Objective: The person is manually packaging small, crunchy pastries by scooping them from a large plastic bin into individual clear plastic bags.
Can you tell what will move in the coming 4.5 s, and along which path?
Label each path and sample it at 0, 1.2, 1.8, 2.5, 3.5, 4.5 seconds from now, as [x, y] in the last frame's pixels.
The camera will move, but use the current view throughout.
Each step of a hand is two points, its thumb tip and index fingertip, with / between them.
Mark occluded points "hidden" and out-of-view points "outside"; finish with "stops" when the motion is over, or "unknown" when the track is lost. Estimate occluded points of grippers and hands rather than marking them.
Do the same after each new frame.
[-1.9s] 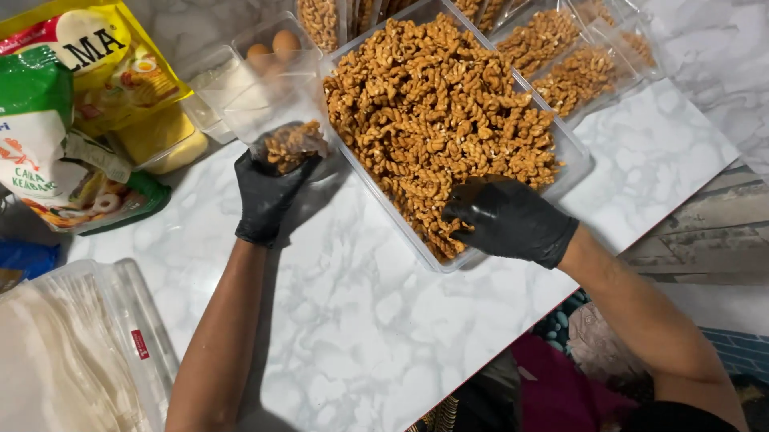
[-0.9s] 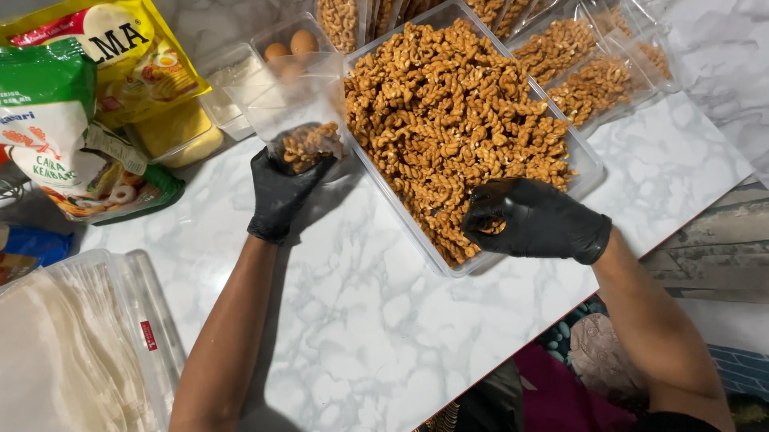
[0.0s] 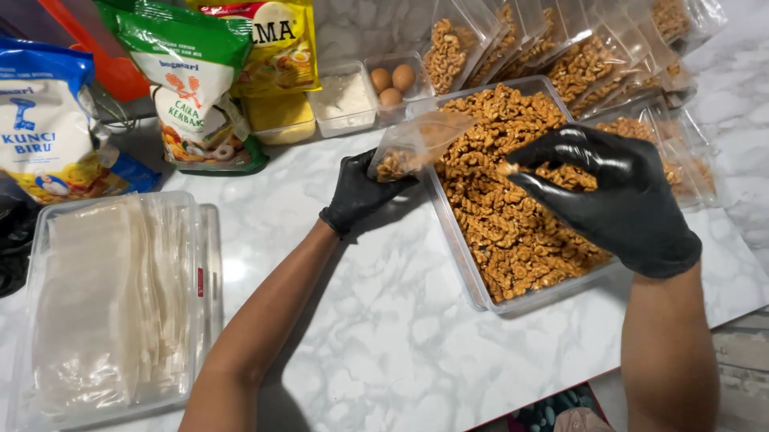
clear plastic bag partly filled with pastries: [415, 146] [405, 141] [399, 137] [401, 156] [388, 137] [397, 133]
handful of twisted golden pastries: [508, 169] [459, 104] hidden hidden hidden hidden
left hand: [416, 180]/[400, 159] [407, 180]/[396, 149] [417, 192]/[361, 102] [393, 173]/[407, 144] [405, 173]/[393, 142] [421, 167]/[400, 142]
right hand: [506, 184]/[510, 161] [425, 117]/[416, 105] [413, 119]/[419, 111] [390, 104]/[426, 107] [398, 147]/[388, 114] [484, 179]/[485, 180]

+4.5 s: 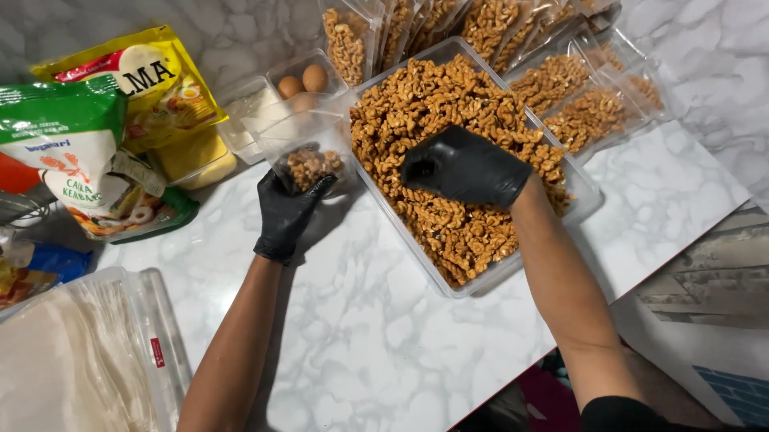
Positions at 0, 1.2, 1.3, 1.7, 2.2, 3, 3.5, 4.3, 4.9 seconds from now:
clear plastic bag partly filled with pastries: [305, 146] [303, 146] [305, 145] [317, 148] [312, 154] [293, 159] [296, 157] [302, 155] [308, 153]
handful of twisted golden pastries: hidden [430, 186] [434, 178] [310, 107] [312, 141] hidden hidden hidden hidden
left hand: [340, 175]/[313, 155] [338, 176]/[311, 157] [343, 176]/[315, 155] [332, 184]/[307, 151] [329, 190]/[305, 152] [325, 179]/[303, 156] [325, 183]/[308, 158] [328, 183]/[309, 153] [334, 185]/[311, 152]
right hand: [398, 174]/[400, 174] [402, 197]/[409, 195] [402, 186]/[404, 181] [318, 106]/[318, 93] [313, 123]/[315, 123] [294, 180]/[318, 152] [299, 155]/[300, 136] [301, 129]/[289, 115] [306, 135]/[307, 135]

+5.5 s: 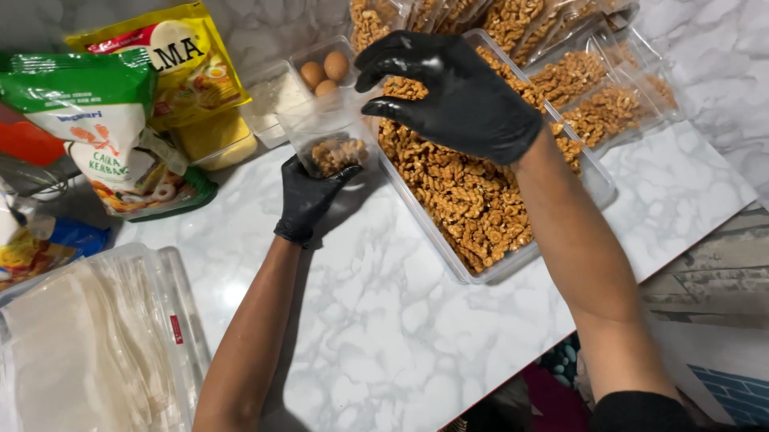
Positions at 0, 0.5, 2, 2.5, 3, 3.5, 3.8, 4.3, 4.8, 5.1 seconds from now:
handful of twisted golden pastries: hidden hidden [370, 92] [350, 92] hidden hidden hidden hidden hidden hidden
left hand: [358, 169]/[338, 138] [359, 166]/[337, 146] [359, 174]/[339, 150] [356, 173]/[336, 150] [355, 164]/[336, 141] [362, 160]/[336, 136] [367, 168]/[335, 139] [370, 162]/[341, 135] stops
right hand: [361, 113]/[356, 86] [453, 189]/[451, 175] [321, 107]/[311, 74] [309, 110]/[306, 96] [377, 108]/[363, 79] [523, 185]/[517, 172] [508, 232]/[503, 210] [486, 235]/[482, 213] [479, 231]/[471, 204] [492, 221]/[483, 200]

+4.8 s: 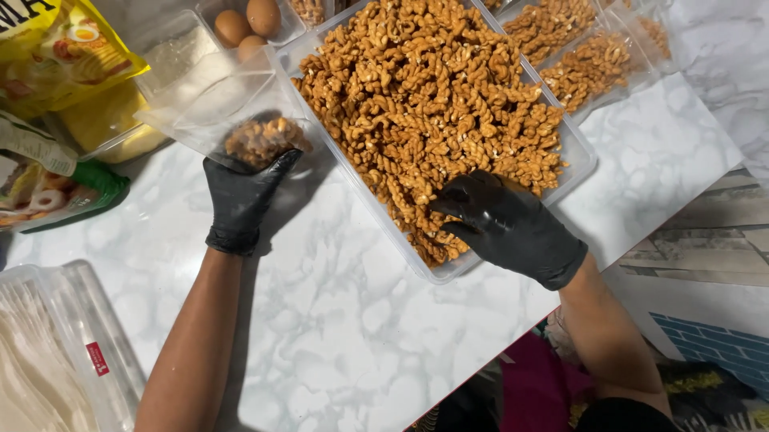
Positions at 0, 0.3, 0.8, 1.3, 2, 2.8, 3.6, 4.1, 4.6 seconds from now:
clear plastic bag partly filled with pastries: [243, 115] [242, 116] [241, 113] [239, 113] [252, 119] [275, 122] [269, 130] [268, 128] [251, 139]
handful of twisted golden pastries: hidden hidden hidden hidden [488, 197] [206, 113] hidden hidden hidden
left hand: [313, 152]/[272, 119] [311, 152]/[276, 121] [312, 151]/[283, 118] [318, 150]/[282, 123] [305, 153]/[276, 125] [293, 170]/[275, 134] [290, 176]/[266, 143] [293, 175]/[266, 139] [298, 165]/[270, 138]
right hand: [439, 225]/[429, 197] [452, 217]/[440, 196] [449, 227]/[441, 204] [445, 208]/[437, 170] [499, 164]/[473, 168] [212, 69]/[202, 81] [182, 117]/[175, 113] [230, 90]/[238, 69] [233, 150]/[243, 127]

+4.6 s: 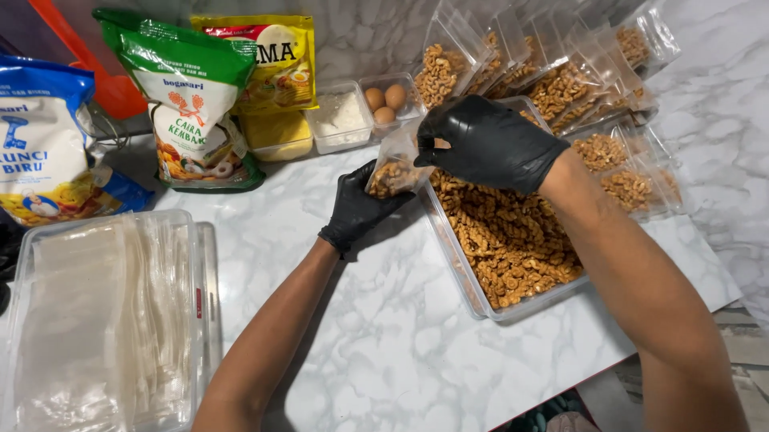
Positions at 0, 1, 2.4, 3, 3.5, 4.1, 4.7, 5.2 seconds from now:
clear plastic bag partly filled with pastries: [400, 163] [396, 163] [376, 205] [374, 204] [374, 204] [368, 211] [358, 213] [377, 217]
left hand: [409, 194]/[395, 170] [413, 198]/[399, 173] [398, 231]/[372, 203] [395, 228]/[371, 196] [388, 236]/[367, 211] [387, 240]/[363, 209] [381, 246]/[354, 213] [394, 250]/[370, 223]
right hand: [413, 161]/[420, 150] [434, 145]/[434, 124] [461, 170]/[462, 149] [448, 178]/[453, 151] [457, 213]/[460, 199] [461, 249]/[473, 225] [466, 241]/[470, 235] [466, 265]/[474, 251]

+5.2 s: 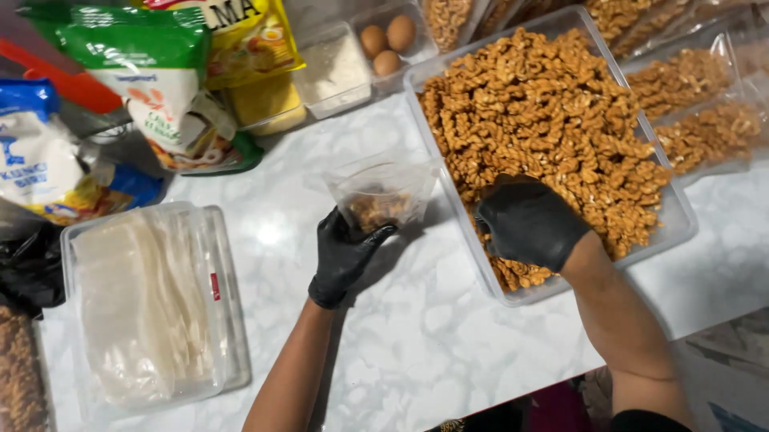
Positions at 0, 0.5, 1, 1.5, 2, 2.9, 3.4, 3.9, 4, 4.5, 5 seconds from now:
clear plastic bag partly filled with pastries: [377, 196] [400, 205] [400, 203] [397, 206] [372, 213] [385, 197] [376, 197] [377, 195] [380, 194] stops
handful of twisted golden pastries: hidden [446, 213] [375, 198] [370, 226] hidden hidden hidden hidden hidden hidden hidden
right hand: [484, 240]/[493, 225] [461, 223]/[455, 203] [399, 205]/[383, 193] [423, 203]/[378, 196] [414, 219]/[394, 201] [496, 252]/[495, 235] [498, 256]/[493, 233] [528, 229]/[529, 221] [536, 223]/[542, 219] [505, 242]/[512, 222] [490, 241]/[489, 221]

